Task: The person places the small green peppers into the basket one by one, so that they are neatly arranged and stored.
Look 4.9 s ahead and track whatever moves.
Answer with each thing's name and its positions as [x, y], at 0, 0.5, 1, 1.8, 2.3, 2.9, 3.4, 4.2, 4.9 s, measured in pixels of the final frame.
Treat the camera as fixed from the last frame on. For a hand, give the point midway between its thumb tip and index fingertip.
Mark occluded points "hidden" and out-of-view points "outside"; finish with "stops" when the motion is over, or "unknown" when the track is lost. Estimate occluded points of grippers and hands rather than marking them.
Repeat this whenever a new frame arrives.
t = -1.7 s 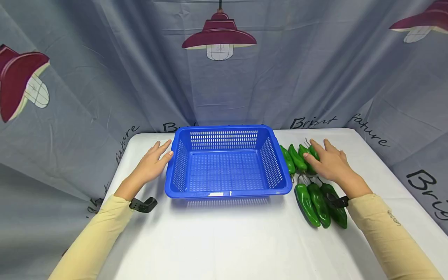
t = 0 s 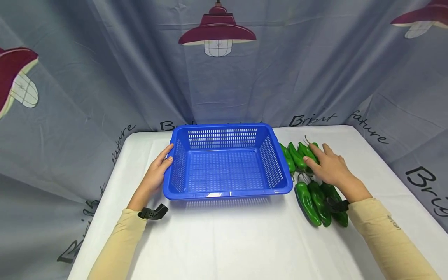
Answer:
green pepper: [335, 205] [335, 205] [335, 205] [335, 205] [335, 203] [333, 201] [333, 200] [336, 197] [321, 168]
right hand: [313, 150] [325, 150] [344, 162] [344, 188] [338, 195] [332, 195] [332, 195] [340, 192] [325, 164]

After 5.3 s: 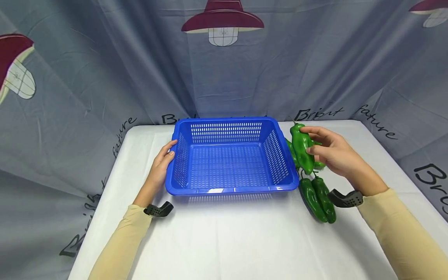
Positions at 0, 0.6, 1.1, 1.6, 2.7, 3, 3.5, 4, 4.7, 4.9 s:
green pepper: [302, 148] [264, 144] [250, 145] [228, 147] [199, 159] [198, 163] [197, 166] stops
right hand: [307, 141] [268, 136] [253, 138] [230, 140] [200, 152] [199, 157] [198, 159] [198, 157] [224, 142] [247, 135]

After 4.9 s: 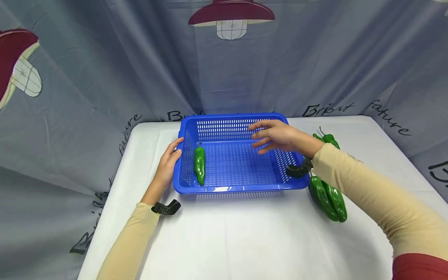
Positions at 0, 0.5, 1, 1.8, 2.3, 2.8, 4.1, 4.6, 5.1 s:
right hand: [256, 133] [326, 129] [347, 155] [356, 174] [351, 182] [343, 184] [336, 187] stops

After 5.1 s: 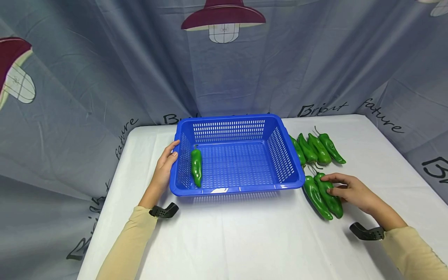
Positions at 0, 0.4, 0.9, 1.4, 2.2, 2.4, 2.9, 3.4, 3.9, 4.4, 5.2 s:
green pepper: [329, 194] [329, 194] [331, 193] [335, 188] [326, 165] [319, 158] [294, 151] [271, 148] [253, 149] [240, 152] [227, 154]
right hand: [329, 186] [331, 186] [332, 184] [338, 180] [332, 155] [323, 149] [296, 140] [272, 138] [255, 139] [242, 142] [229, 146]

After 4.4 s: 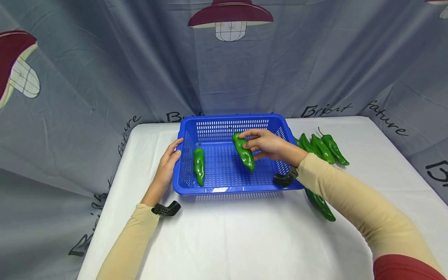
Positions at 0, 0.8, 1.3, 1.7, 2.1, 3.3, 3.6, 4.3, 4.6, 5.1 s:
green pepper: [244, 152] [231, 154] [222, 159] [218, 162] [216, 163] [211, 166] stops
right hand: [245, 142] [232, 145] [223, 151] [219, 154] [218, 155] [216, 158] [217, 159] [229, 147] [246, 133] [289, 117]

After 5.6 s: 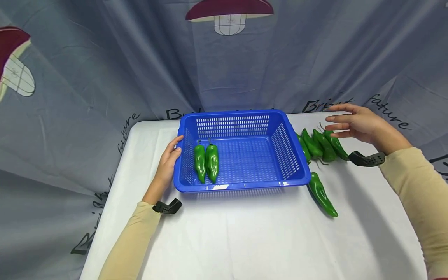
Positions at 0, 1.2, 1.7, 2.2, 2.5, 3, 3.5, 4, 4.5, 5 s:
green pepper: [336, 145] [336, 145] [336, 145] [334, 144] [333, 144] [334, 144] [334, 145] [334, 145] [334, 140] [324, 131]
right hand: [332, 114] [343, 126] [340, 134] [338, 136] [336, 138] unknown

